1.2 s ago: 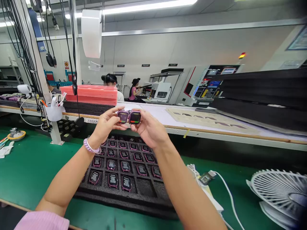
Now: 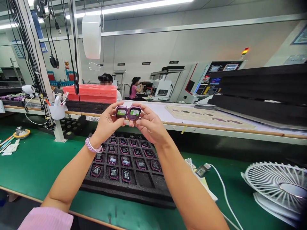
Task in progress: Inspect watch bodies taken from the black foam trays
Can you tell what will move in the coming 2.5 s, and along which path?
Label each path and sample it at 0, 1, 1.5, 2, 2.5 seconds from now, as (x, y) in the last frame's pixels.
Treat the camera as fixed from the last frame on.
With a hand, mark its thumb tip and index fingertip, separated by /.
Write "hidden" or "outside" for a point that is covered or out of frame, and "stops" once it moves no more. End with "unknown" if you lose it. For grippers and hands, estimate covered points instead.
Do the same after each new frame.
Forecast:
purple watch body: (121, 112) (121, 117) (113, 124) (103, 132) (148, 173)
purple watch body: (134, 113) (133, 118) (147, 131) (163, 147) (164, 172)

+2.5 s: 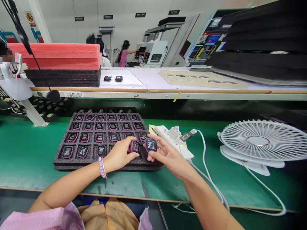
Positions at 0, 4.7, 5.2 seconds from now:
white power strip: (174, 142) (212, 154) (211, 147)
yellow paper sheet: (154, 131) (183, 143) (192, 144)
USB tester with white cable: (188, 135) (230, 148) (243, 153)
right hand: (148, 150)/(146, 136) (172, 153)/(178, 144) (162, 144)/(161, 150)

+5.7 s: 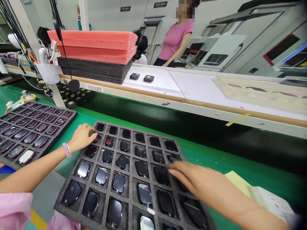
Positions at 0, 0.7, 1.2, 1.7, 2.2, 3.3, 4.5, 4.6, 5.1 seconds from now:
black watch body: (100, 127) (98, 126) (101, 127) (128, 135) (125, 122) (133, 139) stops
black watch body: (113, 130) (119, 125) (136, 147) (143, 150) (148, 130) (154, 139) (158, 137) stops
left hand: (97, 133)/(94, 128) (104, 127)/(98, 125) (105, 126)/(102, 123) (133, 133)/(133, 134) (129, 126)/(130, 120) (132, 146)/(132, 135) (130, 146)/(131, 136) (130, 146)/(131, 136) (132, 148)/(133, 138)
right hand: (170, 169)/(173, 175) (119, 125)/(124, 125) (134, 133)/(138, 132) (149, 138)/(145, 130) (149, 131)/(145, 121) (150, 149)/(145, 139) (150, 150)/(144, 140) (150, 151)/(144, 141) (150, 152)/(144, 143)

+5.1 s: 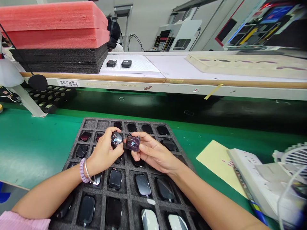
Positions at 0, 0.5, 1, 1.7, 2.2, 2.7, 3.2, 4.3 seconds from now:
black watch body: (117, 139) (117, 139) (118, 139) (117, 139) (119, 135) (121, 138) (122, 139) (125, 140)
left hand: (121, 144)/(120, 132) (122, 145)/(120, 133) (122, 145)/(121, 133) (123, 145)/(121, 133) (119, 133)/(119, 127) (122, 141)/(123, 131) (124, 142)/(124, 133) (125, 140)/(126, 134)
right hand: (139, 145)/(132, 136) (139, 146)/(131, 136) (139, 145)/(131, 136) (139, 146)/(131, 136) (138, 135)/(131, 130) (134, 143)/(132, 132) (134, 140)/(132, 132) (134, 138)/(132, 134)

